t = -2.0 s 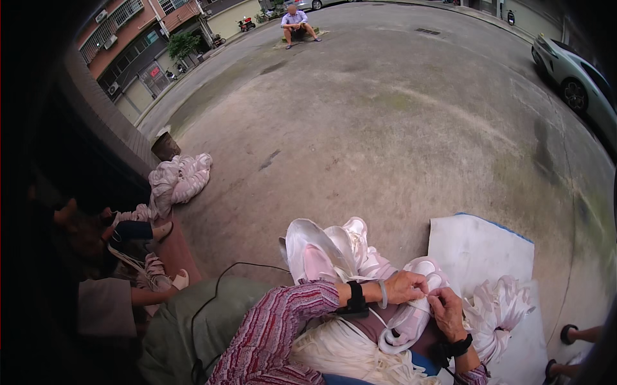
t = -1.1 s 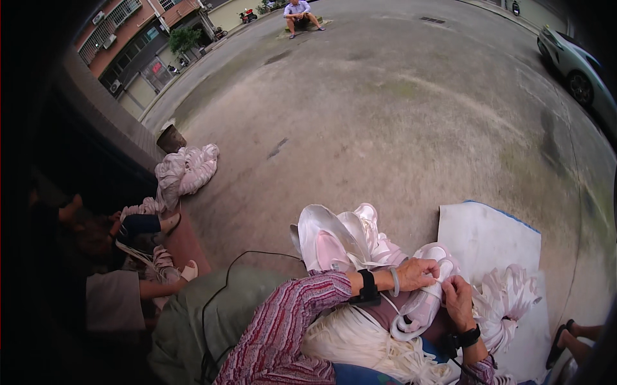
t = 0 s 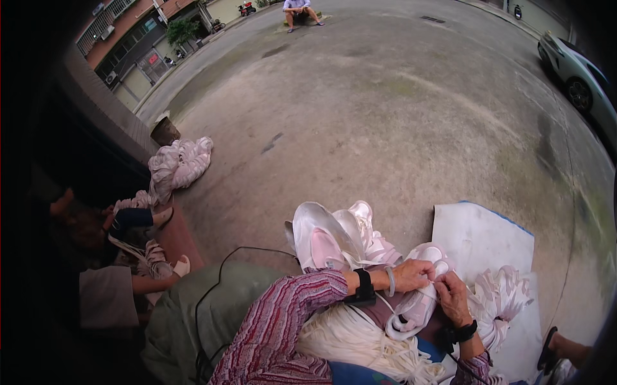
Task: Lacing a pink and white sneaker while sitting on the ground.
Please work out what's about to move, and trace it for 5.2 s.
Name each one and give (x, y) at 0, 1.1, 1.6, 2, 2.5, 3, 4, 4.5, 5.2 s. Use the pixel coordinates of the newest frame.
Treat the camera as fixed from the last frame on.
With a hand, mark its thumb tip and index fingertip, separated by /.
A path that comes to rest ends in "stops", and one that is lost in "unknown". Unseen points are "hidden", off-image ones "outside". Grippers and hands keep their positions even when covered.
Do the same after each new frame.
left hand: (427, 283)/(431, 278) (421, 277)/(422, 265) (422, 284)/(422, 278) (424, 283)/(423, 272) (425, 282)/(428, 278) (423, 279)/(426, 270) (422, 278)/(425, 268) (418, 284)/(415, 272) (422, 275)/(421, 268)

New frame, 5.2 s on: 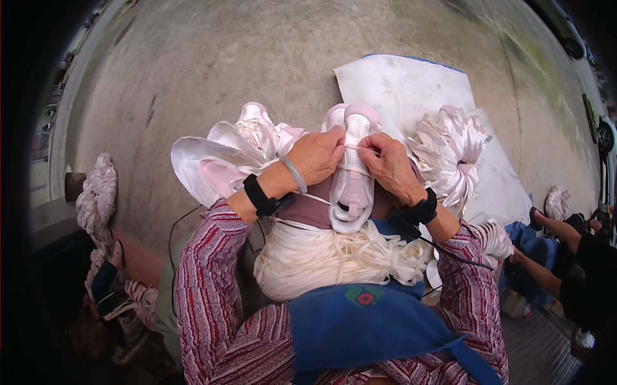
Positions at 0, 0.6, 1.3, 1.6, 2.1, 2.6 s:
right hand: (363, 151)/(364, 151) (364, 154)/(365, 153) (368, 165)/(369, 163) (368, 161)/(367, 150) (370, 163)/(359, 156) (373, 159)/(364, 151)

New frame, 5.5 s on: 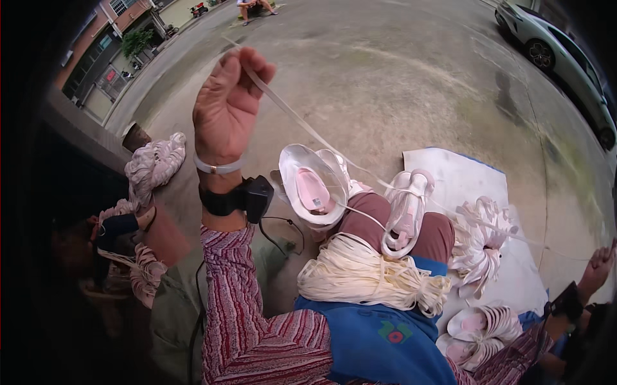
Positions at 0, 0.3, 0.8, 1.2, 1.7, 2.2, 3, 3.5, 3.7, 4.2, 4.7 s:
flat white shoelace: (393, 189) (389, 196) (432, 168) (425, 176) (420, 195) (455, 198) (442, 218) (456, 211) (449, 240) (457, 235) (488, 302)
left hand: (210, 68)/(228, 55) (376, 105)/(390, 98) (435, 139)/(443, 141) (442, 140)/(444, 139) (447, 164)/(445, 166) (495, 176)/(492, 178) (385, 9)/(432, 26) outside/(488, 2) outside/(500, 10) unknown
right hand: (609, 240)/(609, 225) (521, 153)/(504, 140) (447, 169)/(429, 169) (448, 170)/(447, 157) (449, 168)/(449, 156) (558, 124)/(547, 104) unknown

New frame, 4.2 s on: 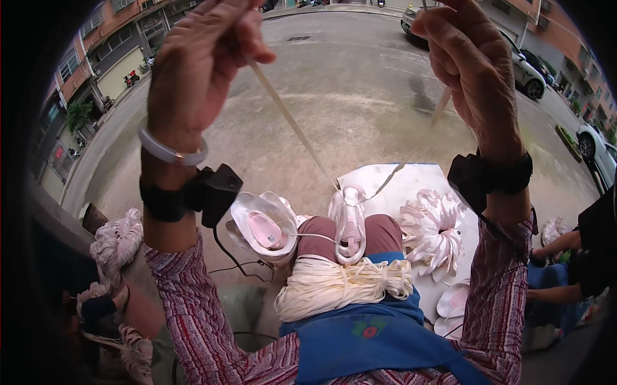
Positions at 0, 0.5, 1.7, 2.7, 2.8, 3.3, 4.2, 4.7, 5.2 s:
flat white shoelace: (345, 195) (372, 217) (350, 199) (349, 210) stops
left hand: outside outside (190, 99)/(200, 93) (339, 209)/(335, 210) (339, 210)/(335, 209) (335, 209)/(331, 218) (327, 212)/(344, 207) (320, 205)/(323, 199) (331, 217)/(332, 217)
right hand: (436, 15)/outside outside (547, 103)/(537, 93) (361, 213)/(360, 212) (361, 213)/(361, 213) (365, 202)/(366, 202) (368, 205)/(369, 204) (381, 201)/(377, 194) (365, 213)/(364, 212)

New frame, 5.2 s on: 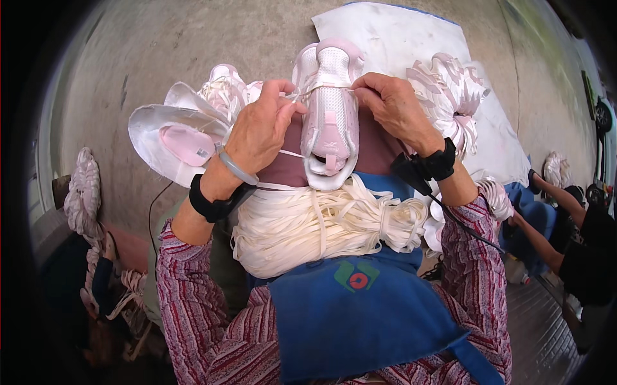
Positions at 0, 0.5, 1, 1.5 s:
left hand: (294, 104)/(294, 102) (297, 88)/(295, 88) (307, 89)/(303, 88) (305, 94)/(300, 86)
right hand: (359, 92)/(356, 88) (350, 90)/(352, 86) (349, 85)/(356, 94) (344, 115)/(358, 85)

